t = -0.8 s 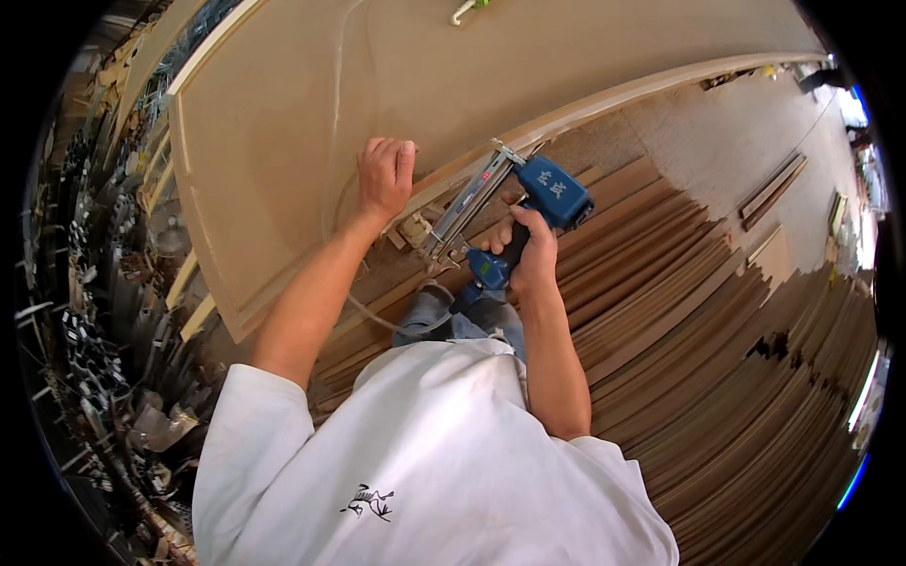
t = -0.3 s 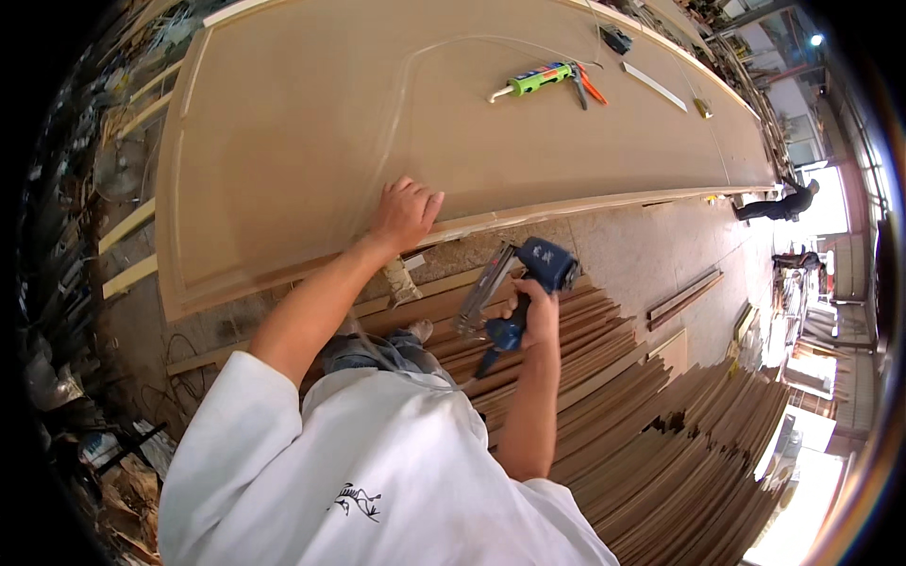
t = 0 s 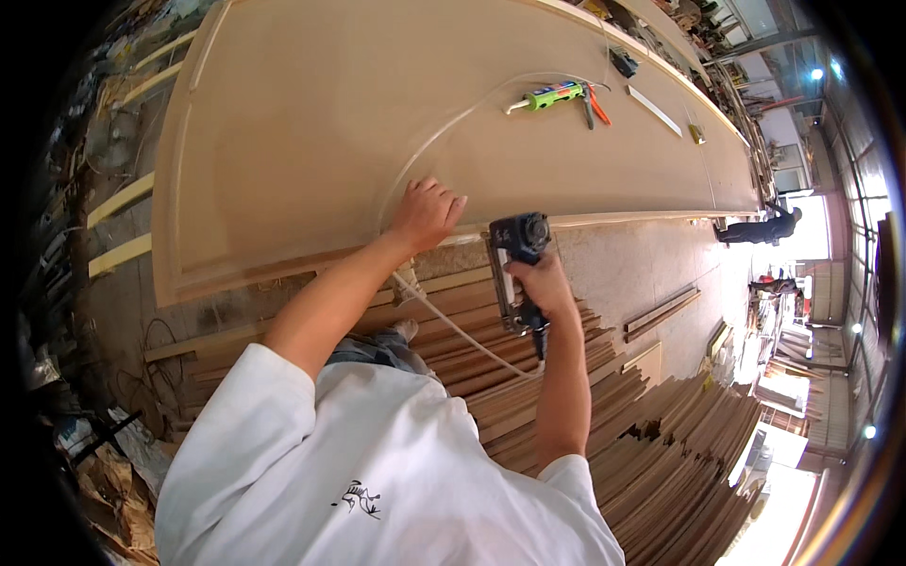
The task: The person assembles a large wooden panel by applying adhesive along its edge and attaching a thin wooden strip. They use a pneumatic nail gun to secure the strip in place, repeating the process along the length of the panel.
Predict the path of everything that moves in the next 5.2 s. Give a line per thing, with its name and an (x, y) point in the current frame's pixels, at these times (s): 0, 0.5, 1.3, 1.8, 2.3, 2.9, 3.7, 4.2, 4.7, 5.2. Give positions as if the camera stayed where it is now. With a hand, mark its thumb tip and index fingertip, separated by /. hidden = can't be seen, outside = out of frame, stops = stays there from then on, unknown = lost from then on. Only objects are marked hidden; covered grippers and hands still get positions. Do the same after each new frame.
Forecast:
blue pneumatic nail gun: (518, 272) (513, 269) (650, 352) (662, 240) (657, 194) (637, 182) stops
short white-faced wooden strip: (654, 110) (654, 110) (654, 110) (654, 110) (654, 110) (654, 110) (648, 118) (660, 155) (467, 197) (390, 209)
clear air hose: (422, 149) (422, 149) (422, 149) (422, 149) (440, 97) (479, 100) (479, 100) (479, 100) (479, 100) (471, 107)
left hand: (461, 202)/(450, 206) (461, 197)/(454, 199) (470, 314)/(481, 297) (517, 324)/(516, 269) (460, 133)/(457, 116) (736, 195)/(738, 189) (756, 194)/(755, 193) (665, 179)/(636, 167) (386, 185)/(373, 168) (406, 211)/(396, 192)
right hand: (510, 265)/(515, 266) (520, 258)/(518, 262) (653, 365)/(655, 347) (666, 255)/(662, 241) (662, 196)/(657, 194) (657, 134)/(650, 143) (627, 116)/(627, 100) (650, 164)/(652, 139) (559, 195)/(560, 183) (479, 177)/(470, 157)

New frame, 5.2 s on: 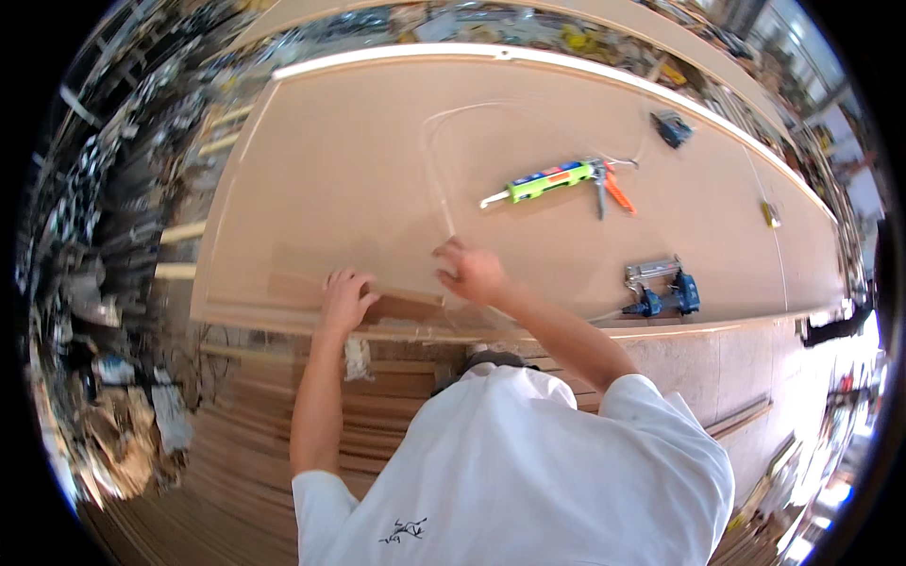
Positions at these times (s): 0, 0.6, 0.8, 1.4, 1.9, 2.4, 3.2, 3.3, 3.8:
green caulking gun with orange handle: (566, 177) (555, 190) (577, 191) (522, 108) (252, 98) (229, 92) (752, 379) (783, 371) (715, 279)
clear air hose: (442, 205) (430, 155) (430, 155) (430, 155) (430, 155) (336, 180) (381, 148) (314, 162) (157, 412)
left hand: (374, 299)/(369, 280) (381, 308)/(362, 276) (398, 302)/(374, 270) (428, 312)/(420, 283) (312, 250)/(278, 227) (290, 142)/(303, 123) (247, 154)/(290, 170) (195, 191)/(225, 186) (132, 396)/(137, 397)
right hand: (444, 277)/(438, 257) (578, 195)/(570, 176) (595, 202)/(591, 178) (502, 138)/(524, 105) (263, 135)/(268, 80) (227, 128)/(248, 76) (775, 483)/(825, 369) (791, 483)/(842, 393) (766, 290)/(725, 245)

